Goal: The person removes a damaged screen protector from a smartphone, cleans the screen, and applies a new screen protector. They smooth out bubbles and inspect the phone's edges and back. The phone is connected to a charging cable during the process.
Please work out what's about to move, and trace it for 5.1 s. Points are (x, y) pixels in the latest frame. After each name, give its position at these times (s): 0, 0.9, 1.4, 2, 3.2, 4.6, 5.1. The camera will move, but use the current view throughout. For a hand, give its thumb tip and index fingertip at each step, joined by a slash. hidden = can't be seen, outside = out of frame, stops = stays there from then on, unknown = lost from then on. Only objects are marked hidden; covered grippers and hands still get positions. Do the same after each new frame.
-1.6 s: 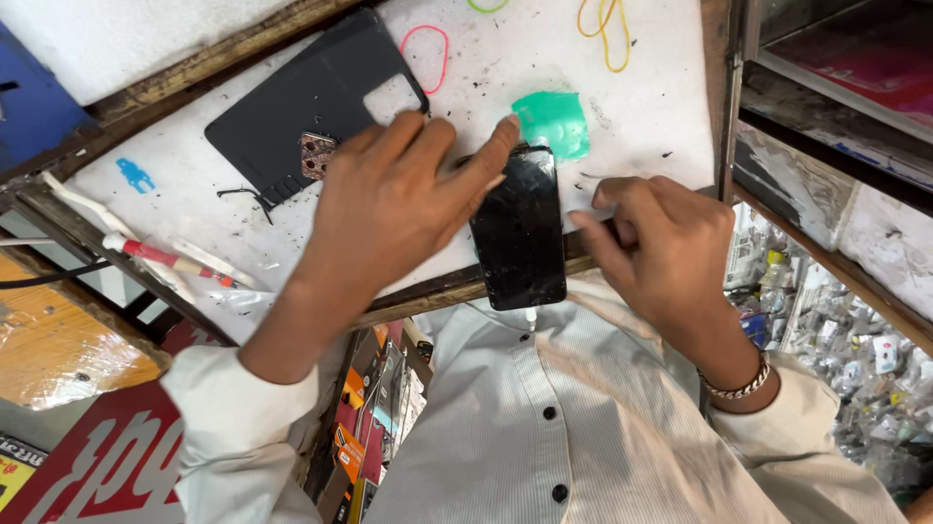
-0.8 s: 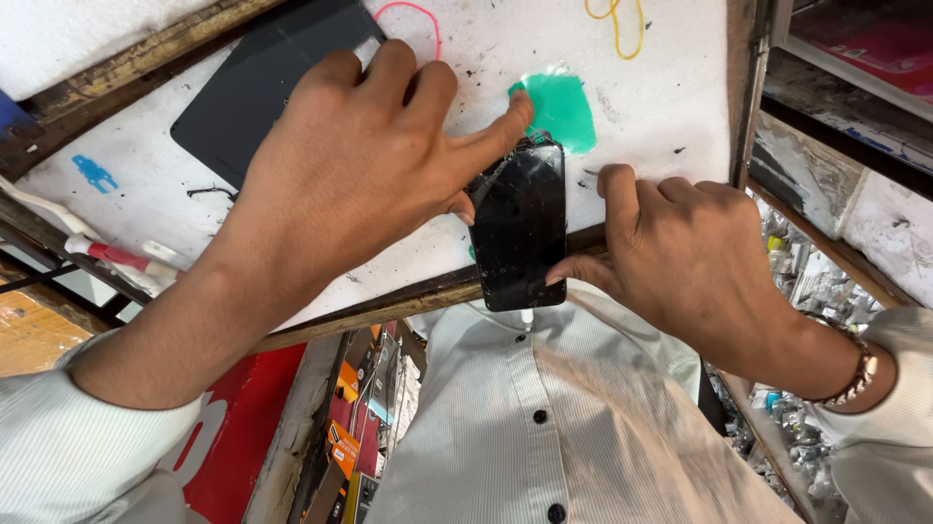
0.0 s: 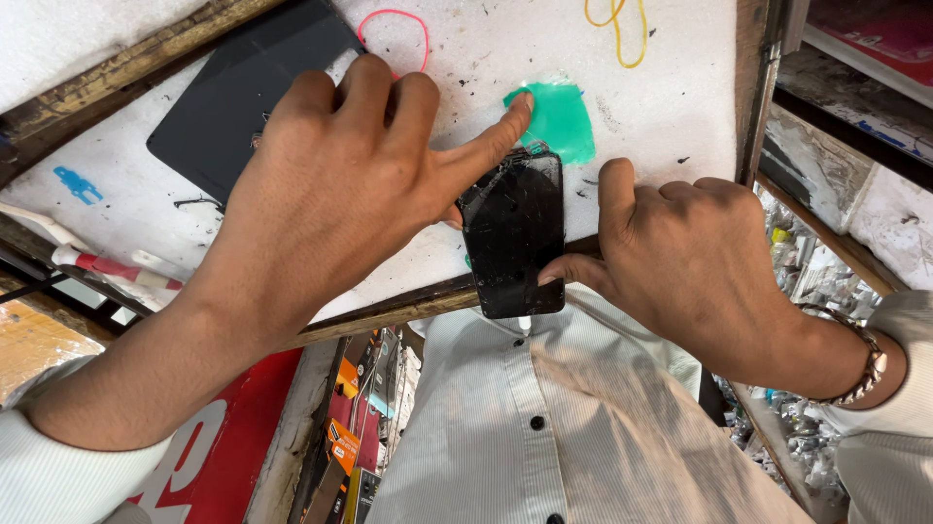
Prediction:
black smartphone with cracked screen: (515, 236) (526, 221) (532, 217) (535, 207) (556, 191) (565, 182) (565, 176)
green plastic pry card: (553, 122) (570, 99) (575, 96) (576, 84) (613, 35) stops
left hand: (453, 206)/(521, 95) (443, 157)/(522, 91) (450, 135)/(515, 93) (452, 141)/(522, 86) (464, 133)/(518, 71) (467, 115)/(512, 65) (467, 121)/(510, 56)
right hand: (553, 287)/(645, 212) (560, 270)/(645, 221) (560, 263)/(639, 197) (559, 252)/(635, 200) (589, 279)/(645, 138) (575, 277)/(648, 125) (630, 163)/(644, 107)

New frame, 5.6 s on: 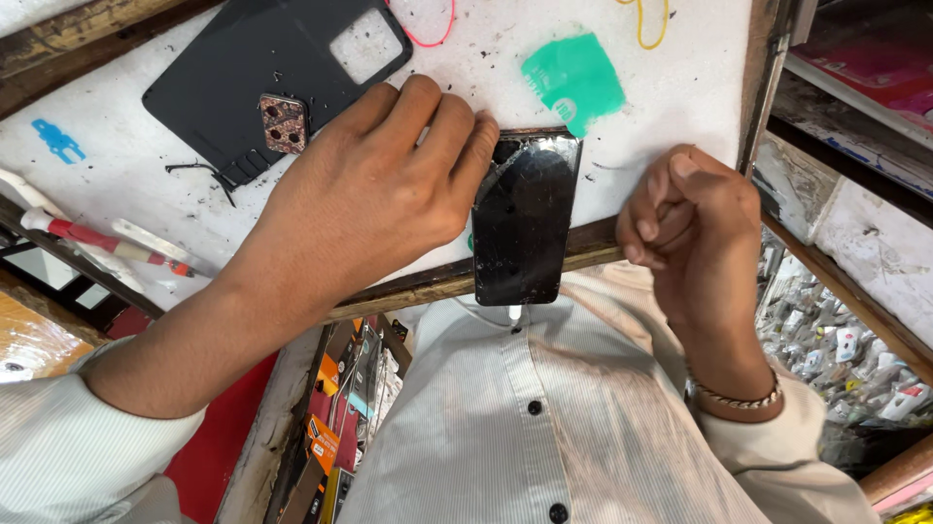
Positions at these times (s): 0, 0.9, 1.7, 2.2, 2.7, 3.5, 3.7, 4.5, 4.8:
black smartphone with cracked screen: (525, 218) (526, 222) (554, 204) (557, 201) (560, 195) (568, 191) (567, 189) (558, 177) (560, 176)
green plastic pry card: (574, 82) (607, 29) stops
left hand: (429, 162)/(469, 103) (436, 162)/(464, 115) (460, 141)/(499, 99) (457, 123)/(471, 124) (466, 117)/(512, 94) (472, 117)/(523, 83) (482, 104)/(521, 79) (493, 144)/(508, 66) (499, 147)/(504, 72)
right hand: (689, 166)/(663, 200) (537, 314)/(613, 197) (586, 294)/(646, 196) (591, 292)/(642, 191) (593, 288)/(641, 207) (600, 291)/(649, 207) (597, 289)/(647, 201) (596, 281)/(628, 160) (600, 276)/(610, 174)

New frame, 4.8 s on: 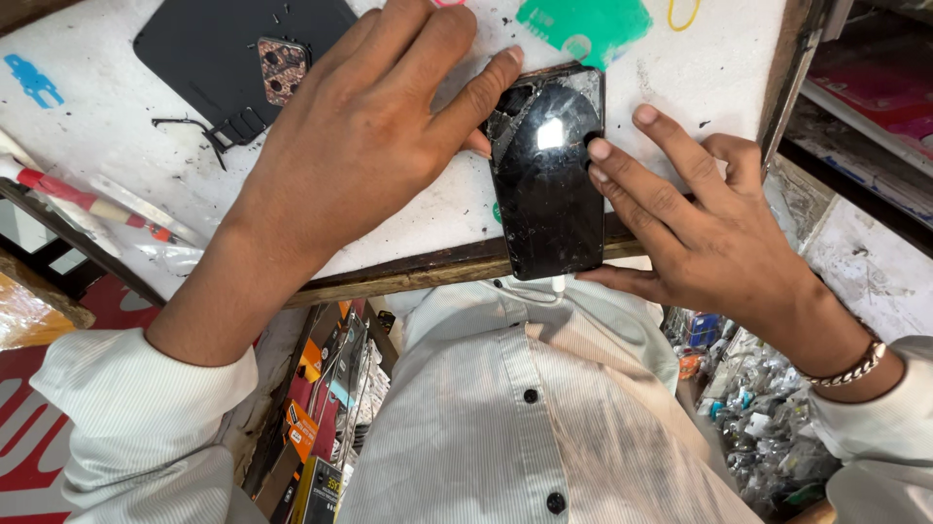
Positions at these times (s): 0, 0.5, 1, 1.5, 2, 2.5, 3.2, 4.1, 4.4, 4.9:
black smartphone with cracked screen: (550, 175) (553, 172) (568, 163) (562, 164) (570, 168) (566, 195) (562, 258) stops
green plastic pry card: (583, 16) (583, 16) outside (614, 8) stops
left hand: (491, 139)/(500, 63) (478, 110)/(496, 52) (503, 139)/(420, 99) (499, 118)/(468, 67) (584, 271)/(560, 94) (585, 276)/(562, 140) (167, 432)/(181, 391) (600, 466)/(593, 397) (543, 499)/(540, 477) (492, 500)/(479, 459)
right hand: (583, 277)/(599, 176) (594, 272)/(632, 185) (596, 277)/(635, 167) (599, 277)/(637, 164) (590, 284)/(656, 182) (654, 292)/(681, 275) (731, 337)/(705, 326) (599, 439)/(591, 444) (549, 443)/(546, 449) (516, 448)/(504, 450)

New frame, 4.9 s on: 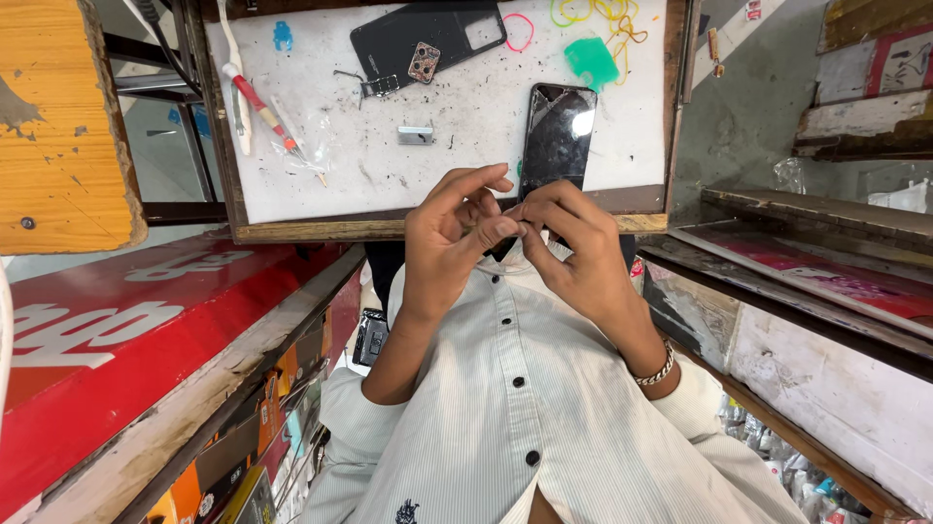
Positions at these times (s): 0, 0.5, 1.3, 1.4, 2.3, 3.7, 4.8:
black smartphone with cracked screen: (557, 147) (557, 147) (557, 147) (557, 147) (543, 154) (388, 52) outside
green plastic pry card: (590, 61) (590, 61) (590, 61) (590, 61) (602, 71) outside hidden
white charging cable: (539, 235) (539, 235) (539, 235) (539, 235) (509, 247) (401, 178) hidden
left hand: (507, 223)/(503, 184) (473, 221)/(471, 210) (236, 234)/(236, 243) (226, 223)/(165, 220) (528, 179)/(521, 153) (406, 94)/(381, 30) outside
right hand: (522, 230)/(515, 215) (535, 251)/(503, 230) (582, 171)/(576, 169) (581, 165)/(604, 146) (546, 182)/(552, 146) (580, 127)/(561, 107) (634, 142)/(610, 138)

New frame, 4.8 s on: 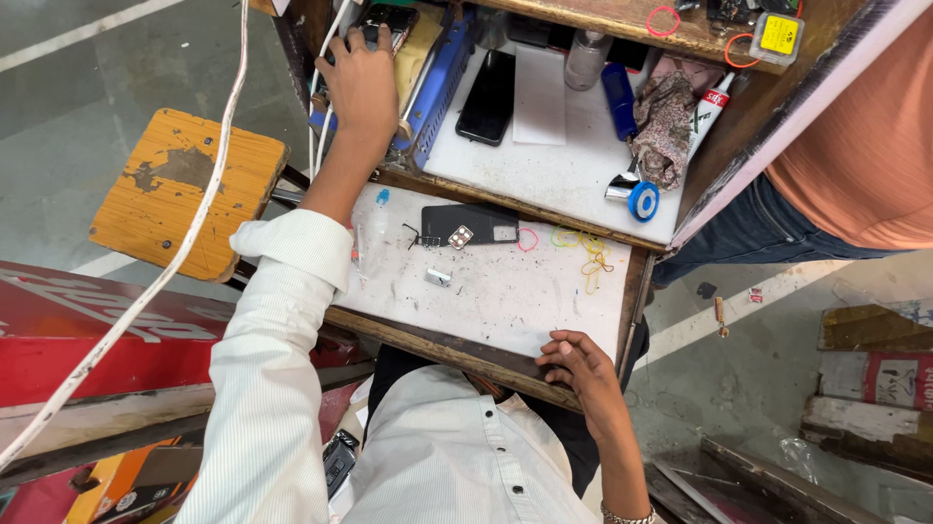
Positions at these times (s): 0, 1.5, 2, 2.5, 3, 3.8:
left hand: (375, 65)/(377, 19) (407, 53)/(413, 59) (407, 50)/(386, 10) (407, 59)/(383, 15) (404, 55)/(382, 17) (409, 52)/(390, 19)
right hand: (564, 346)/(550, 338) (523, 290)/(522, 281) (527, 306)/(523, 296) (536, 315)/(531, 304) stops

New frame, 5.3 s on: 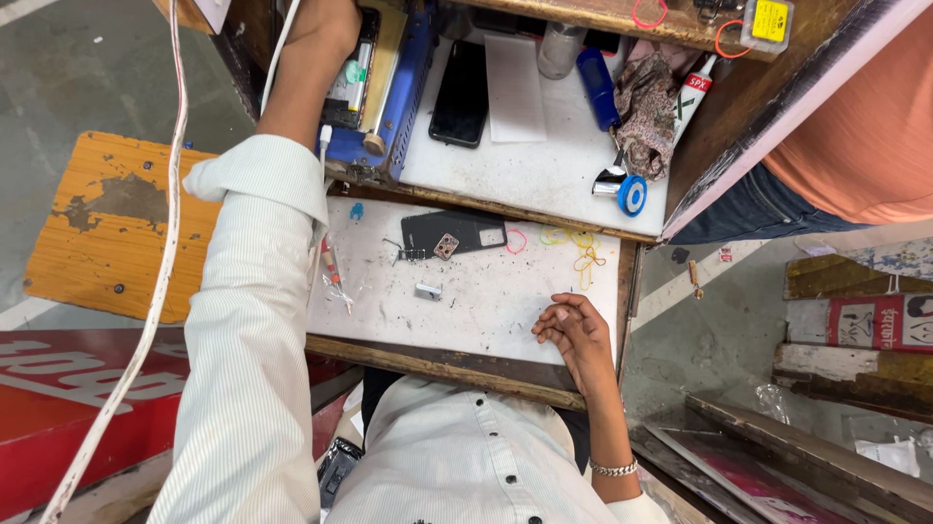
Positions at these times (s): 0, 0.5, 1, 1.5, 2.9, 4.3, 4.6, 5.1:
black smartphone with cracked screen: (350, 70) (350, 70) (350, 70) (338, 59) (463, 302) (497, 340) stops
green plastic pry card: hidden (502, 138) (524, 204) stops
white charging cable: (325, 135) (325, 135) (325, 135) hidden (425, 384) (472, 402) stops
left hand: (350, 1)/outside (480, 143)/(484, 127) (421, 120)/(415, 95) (362, 90)/(321, 63) (442, 308)/(455, 292) (484, 292)/(484, 295) (493, 287)/(486, 295) (493, 290)/(487, 295)
right hand: (561, 310)/(552, 301) (561, 315)/(551, 305) (561, 319)/(551, 308) (561, 313)/(551, 303) (516, 329)/(502, 304) (511, 337)/(508, 333) stops

